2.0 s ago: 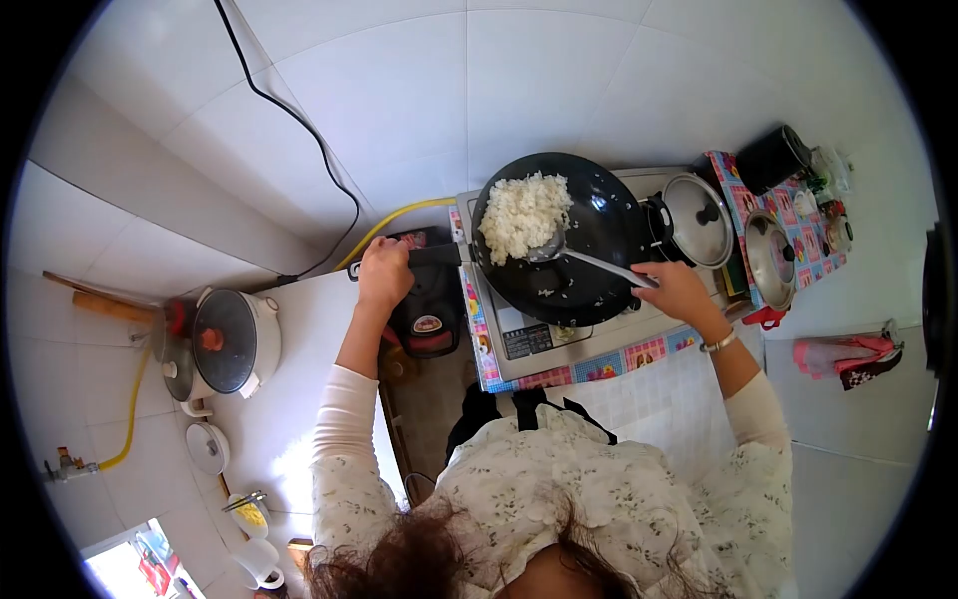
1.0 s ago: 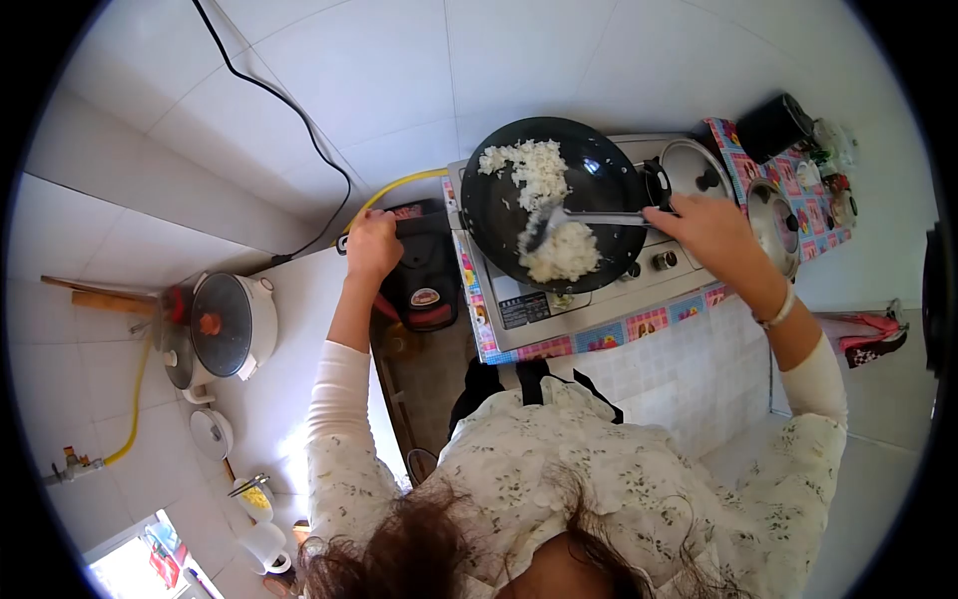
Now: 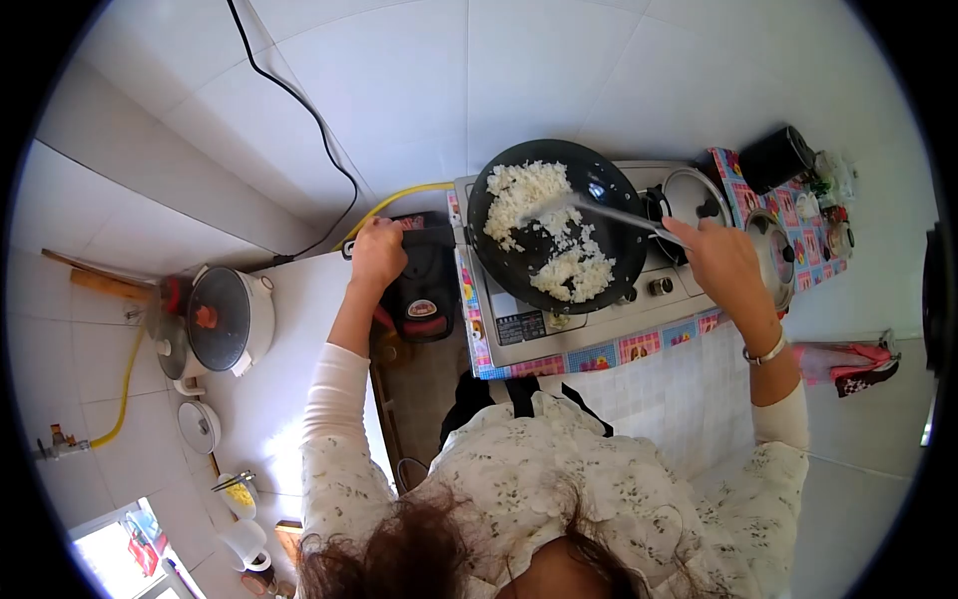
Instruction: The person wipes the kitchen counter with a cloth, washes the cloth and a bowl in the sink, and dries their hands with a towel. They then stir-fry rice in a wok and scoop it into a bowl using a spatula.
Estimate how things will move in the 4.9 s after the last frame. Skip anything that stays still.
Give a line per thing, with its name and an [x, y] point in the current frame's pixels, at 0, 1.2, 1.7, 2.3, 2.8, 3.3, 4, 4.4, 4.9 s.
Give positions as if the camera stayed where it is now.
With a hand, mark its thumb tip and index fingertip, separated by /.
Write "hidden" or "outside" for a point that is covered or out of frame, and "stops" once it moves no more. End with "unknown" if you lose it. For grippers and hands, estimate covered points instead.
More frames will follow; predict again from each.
metal spatula: [606, 211] [598, 161] [563, 173] [607, 182] [653, 218] [601, 201] [605, 256] [629, 275] [615, 276]
right hand: [697, 247]/[674, 225] [658, 184]/[660, 175] [648, 216]/[634, 191] [661, 161]/[665, 159] [715, 185]/[723, 187] [681, 216]/[681, 201] [680, 257]/[665, 241] [696, 270]/[685, 260] [700, 290]/[692, 283]

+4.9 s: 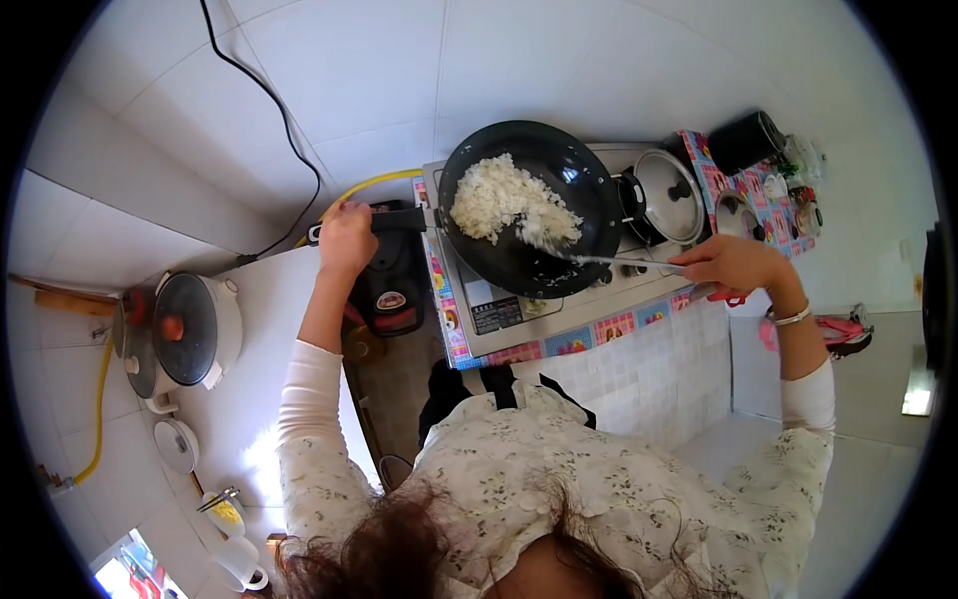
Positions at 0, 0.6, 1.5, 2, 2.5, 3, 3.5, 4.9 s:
metal spatula: [602, 261] [602, 240] [591, 198] [577, 140] [574, 170] [610, 169] [592, 191] [563, 269]
right hand: [689, 273]/[679, 265] [650, 209]/[645, 201] [651, 228]/[646, 210] [676, 161]/[654, 143] [668, 163]/[648, 152] [693, 151]/[682, 141] [666, 193]/[667, 183] [629, 310]/[618, 283]

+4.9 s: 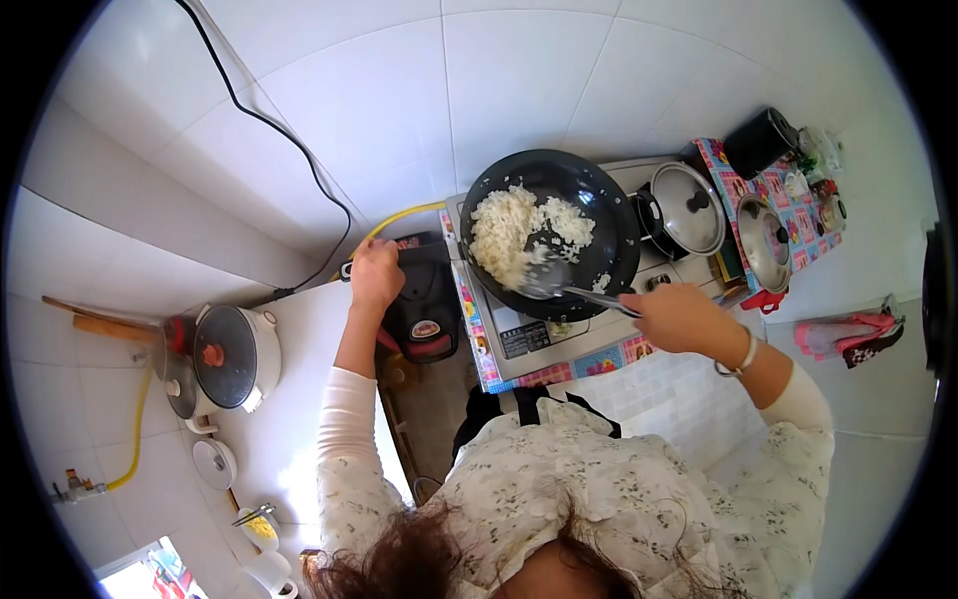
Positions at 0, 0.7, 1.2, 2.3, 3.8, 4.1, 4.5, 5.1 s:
metal spatula: [576, 292] [612, 225] [579, 178] [586, 244] stops
left hand: [387, 264]/[392, 259] [389, 261]/[393, 258] [388, 263]/[392, 258] [387, 261]/[392, 258] [391, 261]/[389, 235] [406, 321]/[381, 295] [507, 480]/[490, 470] [474, 541]/[459, 534]
right hand: [641, 328]/[630, 302] [666, 256]/[674, 247] [671, 195]/[661, 182] [676, 260]/[650, 251] [671, 276]/[676, 252] [640, 318]/[634, 290] [617, 298]/[625, 277] [531, 405]/[537, 406]

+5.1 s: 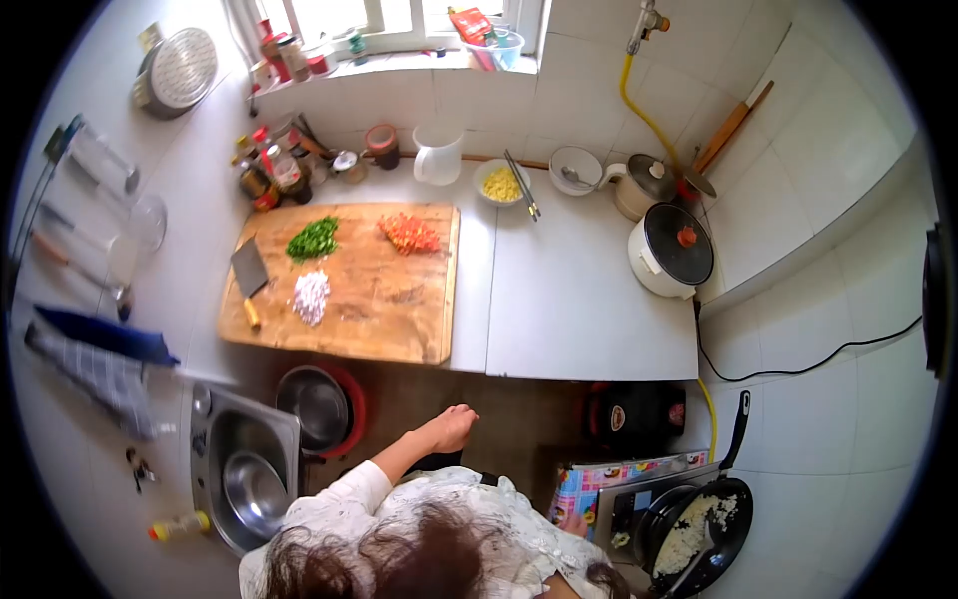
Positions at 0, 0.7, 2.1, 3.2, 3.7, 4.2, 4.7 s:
large white bowl with floral pattern: [575, 172] [575, 172] [572, 169] [219, 494] [193, 529] [189, 530] [193, 516]
shallow white bowl with metal spoon: [575, 169] [575, 168] [598, 252] [588, 212] stops
left hand: [464, 432]/[474, 417] [541, 261]/[536, 256] [569, 195]/[572, 195] [245, 517]/[244, 513] [216, 550]/[207, 553] [206, 549]/[189, 556] [203, 539]/[186, 541]
right hand: [571, 511]/[565, 514] [595, 177]/[602, 178] [615, 270]/[616, 268] [600, 305]/[601, 304] [523, 346]/[527, 337] [520, 386]/[523, 379] [523, 400]/[523, 396]

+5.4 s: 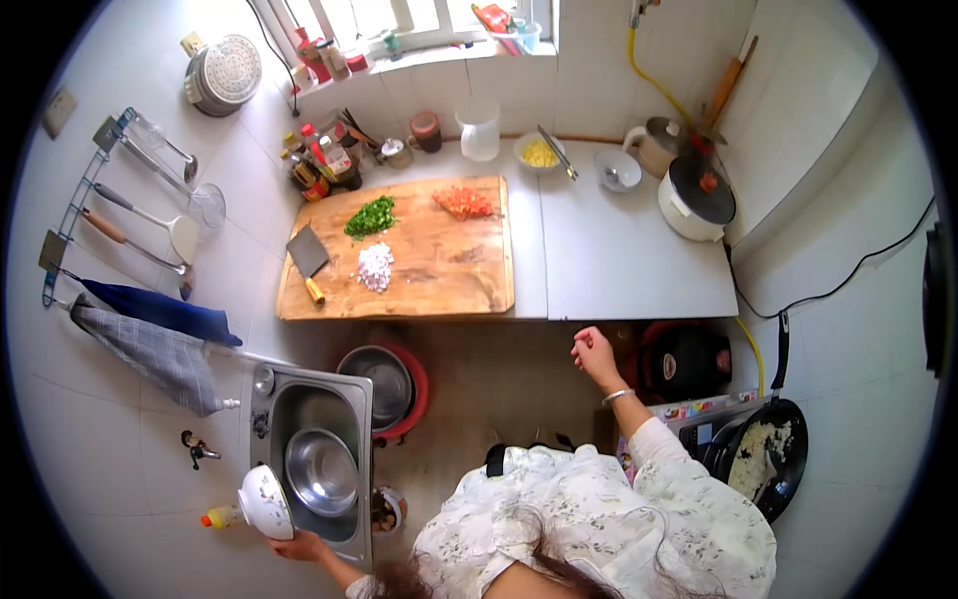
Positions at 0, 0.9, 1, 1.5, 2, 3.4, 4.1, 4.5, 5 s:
metal spatula: hidden hidden hidden hidden hidden [817, 472] [819, 466] [802, 453] [805, 513]
large white bowl with floral pattern: [266, 502] [269, 504] [269, 499] [443, 394] [608, 363] [703, 391] [711, 371] [708, 372] [720, 375]
left hand: [282, 528]/[263, 534] [253, 497]/[240, 502] [249, 489]/[235, 493] [451, 430]/[448, 412] [576, 350]/[586, 340] [687, 388]/[697, 380] [697, 360]/[705, 362] [695, 359]/[702, 361] [706, 364]/[714, 366]
right hand: [578, 341]/[576, 339] [575, 346]/[573, 344] [576, 347]/[575, 346] [522, 403]/[517, 346] [618, 394]/[617, 365] [796, 518]/[806, 509] [801, 506]/[805, 505] [795, 498]/[800, 490] [829, 540]/[822, 549]

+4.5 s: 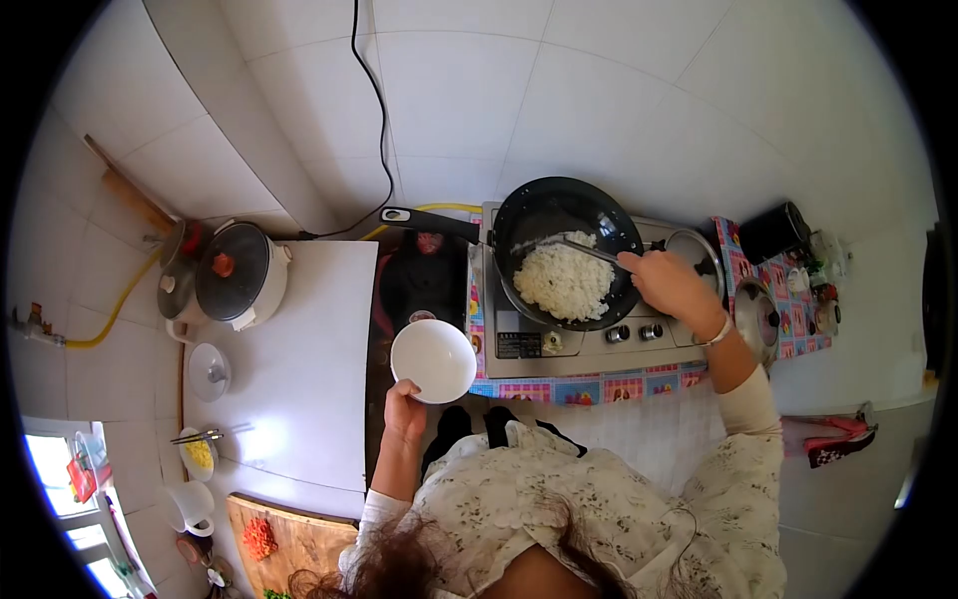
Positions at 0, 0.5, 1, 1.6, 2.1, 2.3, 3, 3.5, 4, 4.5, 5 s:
metal spatula: [579, 247] [662, 247] [628, 236] [627, 225] [599, 206] [609, 222] [631, 278] [601, 282] [592, 292] [645, 277] [662, 263]
large white bowl with floral pattern: [434, 361] [440, 351] [450, 358] [436, 372] [451, 365] [455, 358] [451, 321] [449, 315] [452, 298] [522, 253] [596, 232]
left hand: [415, 390]/[420, 362] [424, 381]/[428, 353] [433, 388]/[435, 358] [426, 403]/[423, 376] [440, 397]/[437, 371] [442, 387]/[441, 361] [433, 346]/[438, 323] [429, 342]/[434, 317] [438, 316]/[431, 293] [507, 237]/[503, 235] [562, 217]/[573, 217]
right hand: [639, 275]/[629, 259] [720, 218]/[725, 227] [673, 214]/[691, 201] [674, 206]/[687, 198] [651, 188]/[669, 177] [665, 202]/[680, 189] [679, 278]/[697, 276] [645, 293]/[665, 300] [637, 310]/[657, 326] [689, 308]/[701, 327] [704, 313]/[723, 324]

